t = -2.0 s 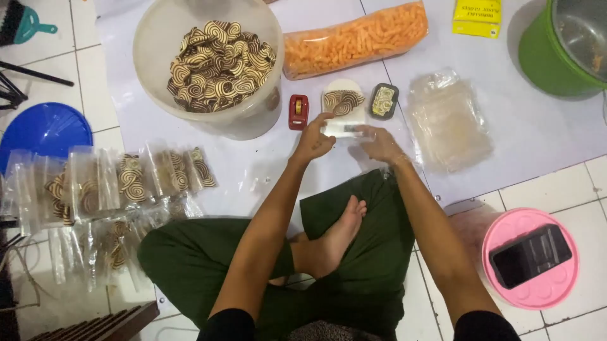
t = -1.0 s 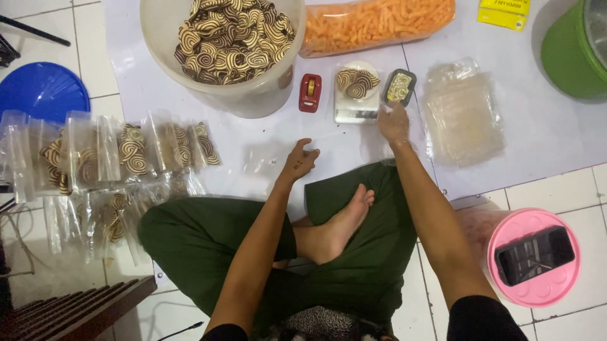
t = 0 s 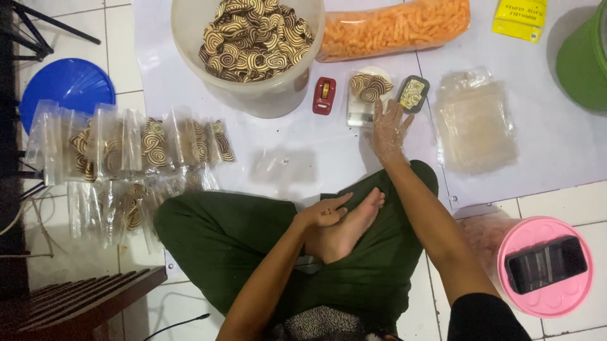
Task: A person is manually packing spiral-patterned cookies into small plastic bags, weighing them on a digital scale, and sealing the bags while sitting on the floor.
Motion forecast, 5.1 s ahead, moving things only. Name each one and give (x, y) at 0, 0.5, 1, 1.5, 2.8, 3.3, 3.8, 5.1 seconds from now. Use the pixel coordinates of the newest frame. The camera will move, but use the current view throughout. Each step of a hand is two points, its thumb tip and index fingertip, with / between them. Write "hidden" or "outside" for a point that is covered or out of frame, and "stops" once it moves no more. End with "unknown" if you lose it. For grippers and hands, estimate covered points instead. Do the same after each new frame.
clear plastic bag of spiral cookies: (371, 90) (362, 131) (349, 172) (363, 178) (318, 158) (321, 154) (319, 165) (327, 159)
left hand: (345, 208)/(348, 195) (336, 172)/(325, 162) (326, 192)/(335, 169) (327, 202)/(330, 166) (270, 155)/(280, 146) (271, 158)/(284, 152) (259, 170)/(272, 162) (291, 175)/(287, 169)
right hand: (367, 137)/(379, 101) (387, 106)/(384, 106) (372, 180)/(356, 124) (348, 132)/(347, 121) (371, 158)/(353, 153) (372, 159)/(364, 114) (373, 134)/(355, 138) (354, 144)/(348, 143)

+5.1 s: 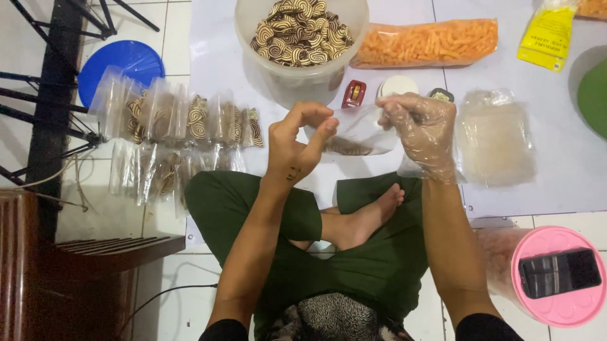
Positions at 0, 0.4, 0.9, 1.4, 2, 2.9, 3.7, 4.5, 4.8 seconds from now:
clear plastic bag of spiral cookies: (356, 133) (347, 138) (345, 137) (347, 132) (349, 132) (344, 129) (350, 121) (352, 118) (354, 126)
left hand: (336, 119)/(333, 114) (312, 115)/(328, 111) (323, 122)/(324, 111) (313, 117)/(327, 113) (319, 117)/(323, 108) (313, 110)/(314, 93) (313, 109)/(321, 98) (315, 107)/(321, 98) (316, 114)/(324, 110)
right hand: (386, 104)/(380, 106) (399, 116)/(385, 112) (390, 121)/(388, 113) (394, 113)/(391, 109) (391, 109)/(388, 96) (389, 109)/(388, 102) (395, 100)/(391, 93) stops

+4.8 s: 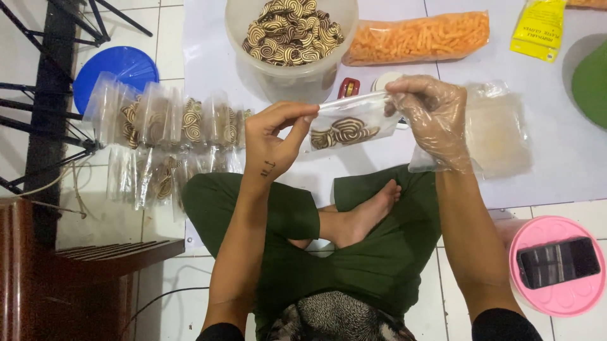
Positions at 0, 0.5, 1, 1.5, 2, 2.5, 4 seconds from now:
clear plastic bag of spiral cookies: (349, 124) (347, 116) (346, 118) (345, 120) (346, 127) (340, 129) (336, 126)
left hand: (311, 113)/(318, 109) (307, 108)/(314, 99) (308, 110)/(312, 101) (308, 110)/(316, 104) (312, 117)/(313, 105) (305, 113)/(315, 108) (303, 105)/(307, 101)
right hand: (394, 95)/(390, 90) (391, 96)/(389, 88) (392, 104)/(388, 97) (387, 99)/(387, 92) (389, 107)/(390, 101) (383, 114)/(383, 99) (379, 107)/(376, 103)

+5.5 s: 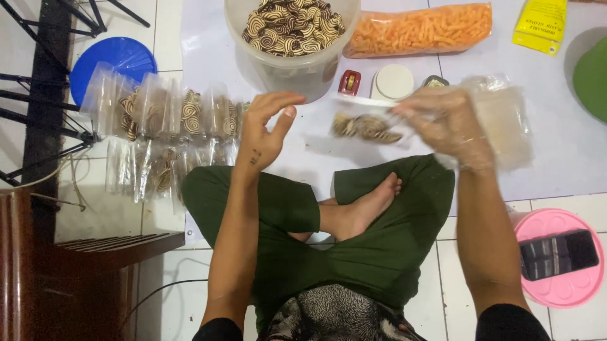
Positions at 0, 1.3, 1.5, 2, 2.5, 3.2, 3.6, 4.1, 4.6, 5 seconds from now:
clear plastic bag of spiral cookies: (370, 121) (433, 102) (432, 109) (423, 114) (417, 113) (408, 110) (408, 104) (403, 119) (403, 123) (400, 129)
left hand: (293, 107)/(307, 100) (336, 93)/(333, 104) (333, 88)/(334, 103) (341, 96)/(340, 104) (340, 106)/(342, 111) (346, 117)/(347, 122) (390, 100)/(399, 95) (427, 110)/(426, 90) (428, 111)/(426, 105) (412, 120)/(414, 111)
right hand: (399, 111)/(391, 109) (457, 103)/(459, 94) (453, 105)/(453, 104) (445, 107)/(443, 105) (438, 109)/(437, 105) (434, 104)/(431, 102) (436, 98)/(431, 95) (437, 115)/(429, 115) (437, 117)/(426, 116) (426, 123)/(419, 121)

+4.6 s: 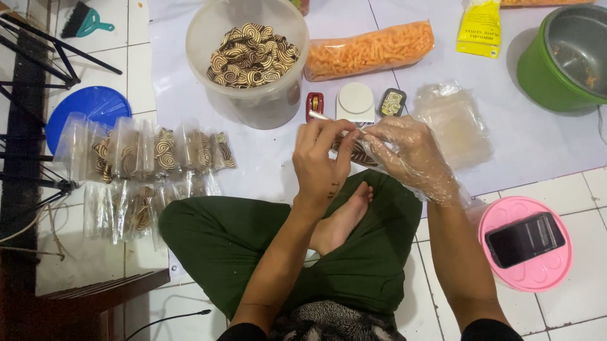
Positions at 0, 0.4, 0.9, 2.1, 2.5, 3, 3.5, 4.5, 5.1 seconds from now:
clear plastic bag of spiral cookies: (349, 142) (348, 147) (308, 165) (183, 157) (221, 146) stops
empty clear plastic bag: hidden hidden hidden hidden hidden (447, 132) (448, 118) (297, 162) (286, 159)
empty clear plastic bag: hidden hidden hidden hidden hidden hidden hidden (293, 150) (447, 119)
left hand: (357, 131)/(354, 126) (349, 140)/(350, 131) (290, 154)/(290, 158) (174, 158)/(168, 159) (201, 138)/(191, 129) (256, 145)/(253, 136) (307, 157)/(299, 139) (265, 153)/(271, 141) (282, 154)/(283, 154)
right hand: (369, 135)/(360, 135) (361, 141)/(356, 140) (325, 151)/(323, 136) (363, 145)/(360, 131) (451, 117)/(453, 117) (438, 150)/(450, 144) (434, 123)/(437, 128) (328, 142)/(335, 156) (471, 121)/(465, 112)

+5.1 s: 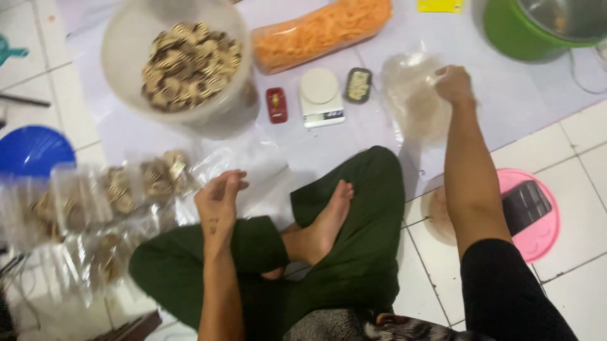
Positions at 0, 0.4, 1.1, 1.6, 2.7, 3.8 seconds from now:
empty clear plastic bag: (245, 180) (269, 168) (253, 176) (253, 170) (252, 185) (258, 193)
left hand: (238, 176)/(239, 174) (266, 162)/(260, 145) (220, 160)/(206, 141) (209, 168)/(184, 159) (258, 194)/(258, 190) (230, 187)/(239, 165)
right hand: (443, 83)/(436, 74) (425, 87)/(447, 64) (298, 168)/(294, 163) (295, 157)/(298, 161) (251, 157)/(284, 174) (263, 179)/(273, 182)

